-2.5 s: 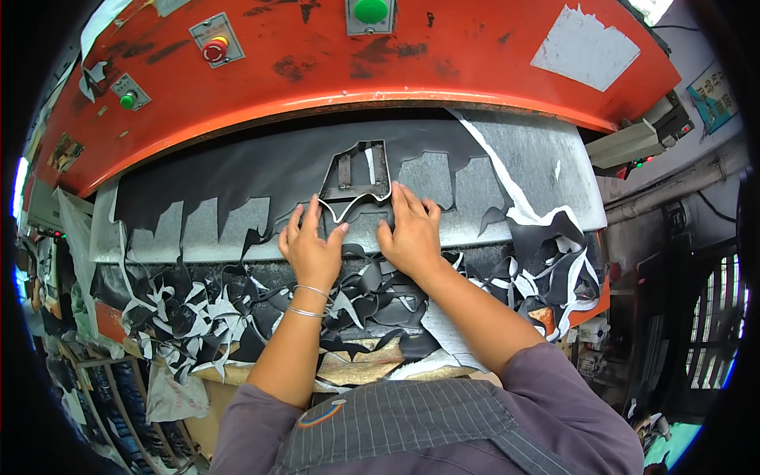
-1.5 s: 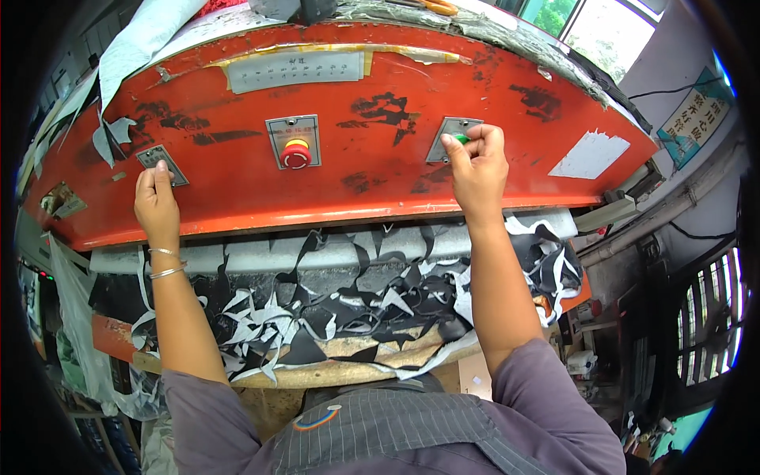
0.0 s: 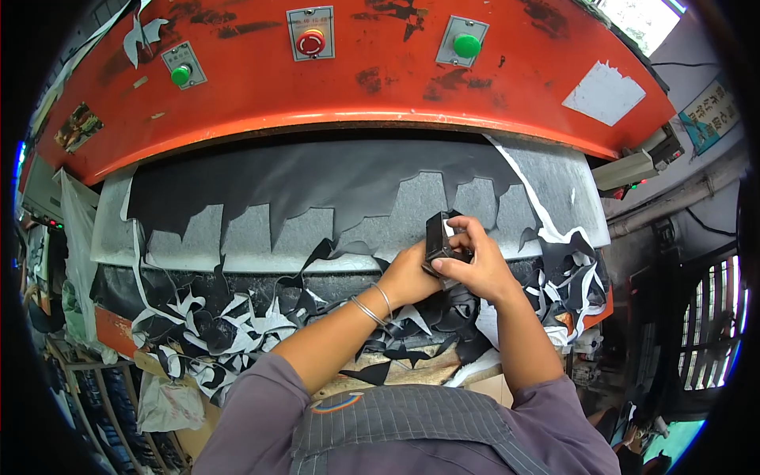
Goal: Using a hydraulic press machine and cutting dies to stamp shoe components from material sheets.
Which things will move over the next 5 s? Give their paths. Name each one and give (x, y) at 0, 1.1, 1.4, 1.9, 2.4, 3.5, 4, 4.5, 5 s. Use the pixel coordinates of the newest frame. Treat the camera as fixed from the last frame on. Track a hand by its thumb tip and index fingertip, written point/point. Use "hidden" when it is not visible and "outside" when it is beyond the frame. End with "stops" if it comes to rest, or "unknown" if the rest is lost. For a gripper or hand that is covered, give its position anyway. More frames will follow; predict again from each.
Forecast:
metal cutting die: (442, 241) (363, 177) (364, 180) (359, 202) hidden (365, 184) (431, 240) (302, 178) (300, 180)
black leather sheet: (332, 180) (332, 180) (315, 179) (308, 211) (297, 180) stops
sliding press table with grey cutting board: (350, 243) (350, 243) (348, 255) (347, 250) (334, 242) stops
grey cut shoe piece: hidden hidden hidden hidden hidden hidden (452, 349) (508, 336) (508, 336)
left hand: (449, 272)/(447, 251) (337, 235)/(315, 193) (336, 237)/(309, 189) (337, 243)/(306, 194) (133, 220)/(146, 235) (334, 249)/(305, 193) (421, 368)/(428, 361) (261, 235)/(245, 197) (286, 224)/(254, 185)
right hand: (436, 264)/(450, 225) (392, 222)/(407, 190) (394, 224)/(409, 190) (392, 228)/(410, 195) (494, 163)/(578, 137) (336, 216)/(361, 179) (426, 271)/(440, 229) (278, 214)/(301, 182) (326, 223)/(342, 191)

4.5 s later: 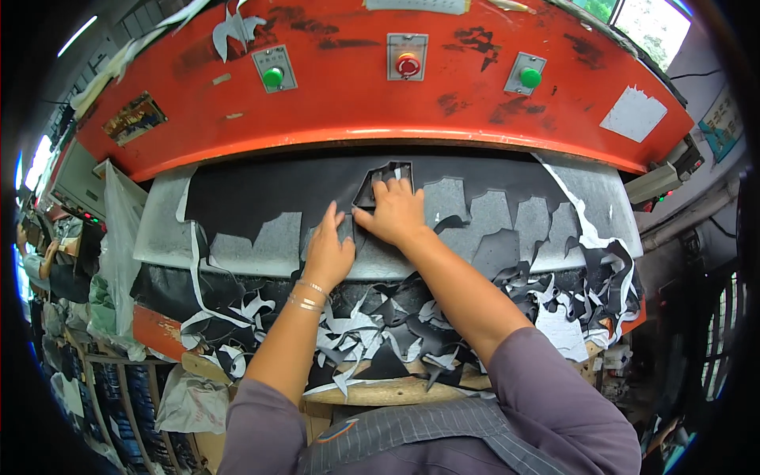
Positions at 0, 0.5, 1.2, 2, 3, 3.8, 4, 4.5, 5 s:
metal cutting die: (386, 188) (383, 190) (372, 206) hidden (377, 240) (313, 184) (317, 182) (315, 189) hidden
black leather sheet: (356, 184) (356, 184) (356, 184) (356, 184) (356, 184) (356, 184) (386, 168) (371, 181) (248, 188)
sliding press table with grey cutting board: (386, 255) (386, 255) (386, 255) (378, 253) (326, 249) (326, 249) (341, 249) (369, 260) (380, 254)
left hand: (345, 238)/(332, 202) (368, 229)/(337, 192) (282, 175)/(283, 170) (345, 401)/(350, 385) (387, 254)/(386, 230) (298, 224)/(279, 189) (300, 221)/(284, 186) (298, 225)/(281, 191) (257, 221)/(257, 215)
right hand: (363, 219)/(382, 192) (405, 230)/(421, 201) (530, 154)/(552, 132) (366, 402)/(363, 386) (377, 250)/(400, 224) (349, 214)/(367, 188) (353, 219)/(368, 191) (349, 225)/(364, 198) (423, 205)/(443, 173)

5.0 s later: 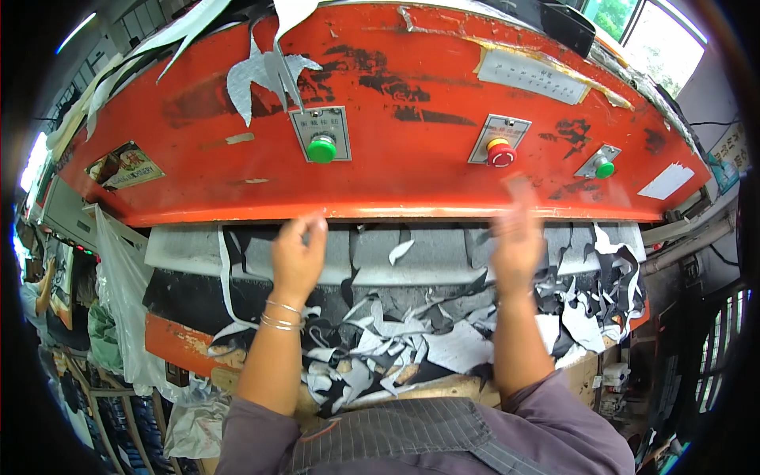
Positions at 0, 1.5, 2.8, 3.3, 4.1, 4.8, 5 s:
metal cutting die: hidden (377, 198) (323, 191) (323, 201) hidden hidden (295, 202)
black leather sheet: (392, 233) (392, 233) (392, 233) (338, 188) (278, 216) (210, 254) (204, 195)
sliding press table with grey cutting board: (404, 255) (404, 255) (404, 255) (387, 259) (355, 288) (361, 251) (369, 261)
left hand: (320, 223)/(317, 217) (346, 283)/(342, 244) (298, 231)/(282, 197) (297, 230)/(284, 197) (278, 339)/(269, 344) (262, 385)/(253, 386) (267, 268)/(264, 260)
right hand: (499, 212)/(508, 185) (355, 228)/(374, 198) (348, 224)/(360, 199) (344, 226)/(361, 201) (432, 336)/(443, 307) (311, 397)/(326, 382) (285, 245)/(307, 205)

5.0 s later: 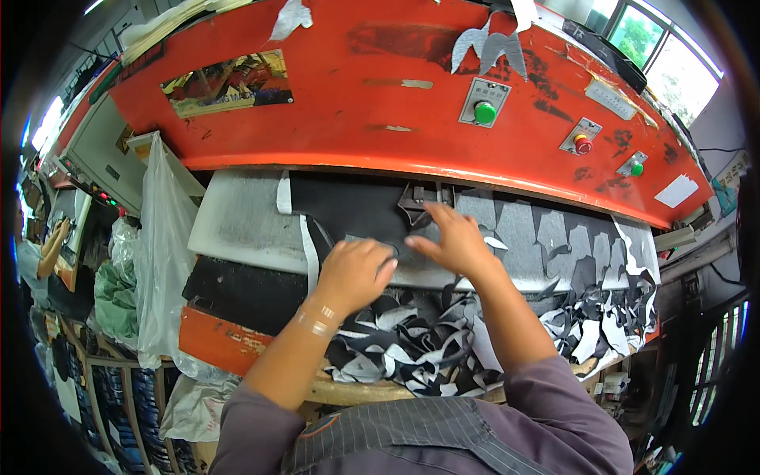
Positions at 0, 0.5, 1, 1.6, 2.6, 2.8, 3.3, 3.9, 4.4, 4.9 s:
metal cutting die: (423, 202) (436, 218) (396, 212) (368, 192) (381, 186) (379, 186) (384, 196) hidden hidden hidden
black leather sheet: (398, 204) (398, 204) (398, 204) (398, 204) (398, 204) (398, 204) (483, 182) hidden hidden hidden
grey cut shoe piece: hidden hidden (440, 335) (432, 318) stops
left hand: (395, 268)/(387, 259) (363, 283)/(351, 233) (414, 346)/(421, 332) (341, 212)/(325, 175) (365, 226)/(347, 181) (376, 227)/(345, 185) (376, 235)/(342, 188) (529, 226)/(501, 234) (551, 263)/(532, 263) (349, 383)/(338, 383)
right hand: (411, 244)/(431, 206) (421, 246)/(441, 210) (397, 254)/(394, 205) (380, 241)/(417, 190) (396, 220)/(400, 198) (395, 218)/(399, 196) (400, 227)/(409, 201) (675, 216)/(681, 217) (673, 229)/(675, 233) (479, 364)/(491, 336)

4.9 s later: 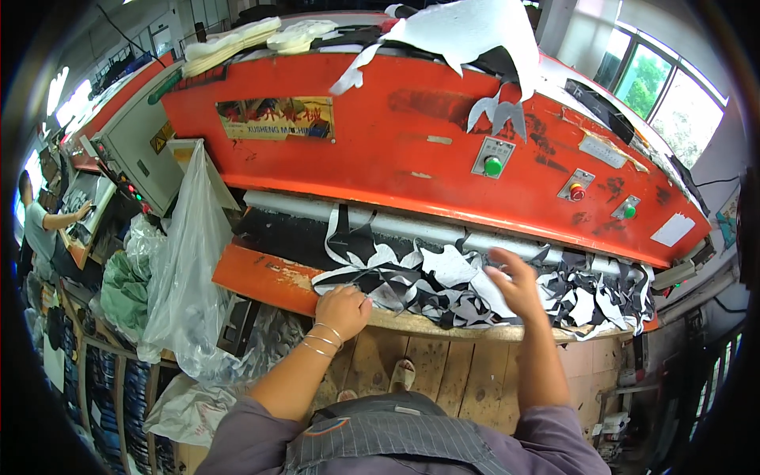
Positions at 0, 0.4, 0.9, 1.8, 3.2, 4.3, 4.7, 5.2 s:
metal cutting die: hidden hidden (395, 165) (361, 155) (357, 156) (362, 162) (365, 169) (369, 179)
black leather sheet: hidden (415, 198) (429, 171) (429, 171) (429, 171) (429, 171) (434, 176) (439, 184)
sliding press table with grey cutting board: (445, 235) (430, 227) (433, 238) stops
left hand: (371, 303)/(360, 307) (368, 295)/(355, 301) (390, 205)/(380, 184) (398, 251)/(409, 248) (329, 170)/(327, 146) (387, 169)/(389, 165) (513, 135)/(501, 143) (382, 319)/(372, 322)
right hand: (486, 271)/(492, 251) (431, 220)/(437, 203) (393, 191)/(402, 178) (360, 175)/(373, 172) (383, 184)/(386, 171) (507, 164)/(523, 155) (632, 169)/(637, 182) (589, 170)/(587, 158)

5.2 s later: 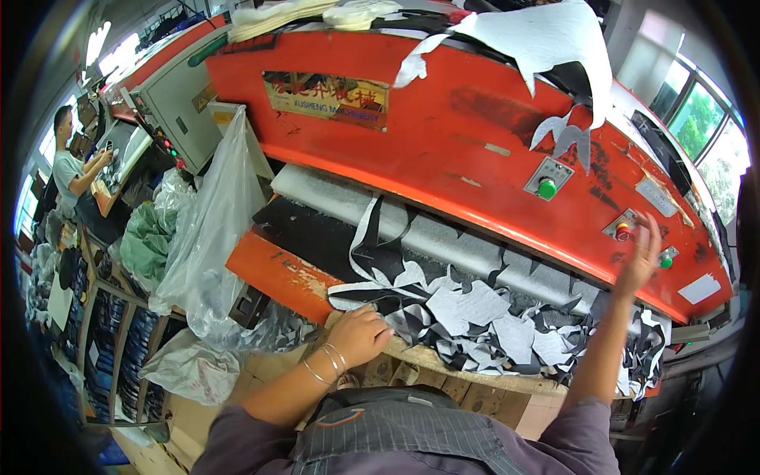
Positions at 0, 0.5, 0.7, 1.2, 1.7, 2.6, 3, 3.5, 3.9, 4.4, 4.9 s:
metal cutting die: (412, 179) (414, 189) (406, 169) (394, 184) (451, 195) (557, 239) stops
black leather sheet: (479, 189) (485, 204) (504, 204) stops
sliding press table with grey cutting board: (469, 252) (472, 247) (483, 267) stops
grey cut shoe piece: (452, 309) (452, 309) (452, 309) (452, 309) (452, 309) (452, 309) (503, 314) hidden hidden hidden hidden
grey cut shoe piece: hidden hidden hidden hidden (441, 192) (468, 299) (452, 290) (483, 277) (474, 284) (563, 307) (592, 289)
left hand: (391, 334)/(381, 334) (390, 325)/(378, 327) (395, 264)/(396, 263) (403, 190)/(381, 167) (446, 189)/(421, 170) (468, 290)/(454, 279) (452, 287)/(445, 268) (487, 268)/(481, 264) (469, 282)/(469, 267) (575, 271)/(570, 246) (595, 284)/(589, 265)
right hand: (644, 230)/(644, 214) (411, 194)/(415, 184) (398, 186)/(403, 174) (399, 189)/(404, 189) (467, 201)/(465, 204) (539, 282)/(549, 261) (527, 315)/(535, 297) (560, 320)/(562, 322) (543, 317)/(551, 311) (574, 329)/(575, 315) (617, 358)/(623, 352)

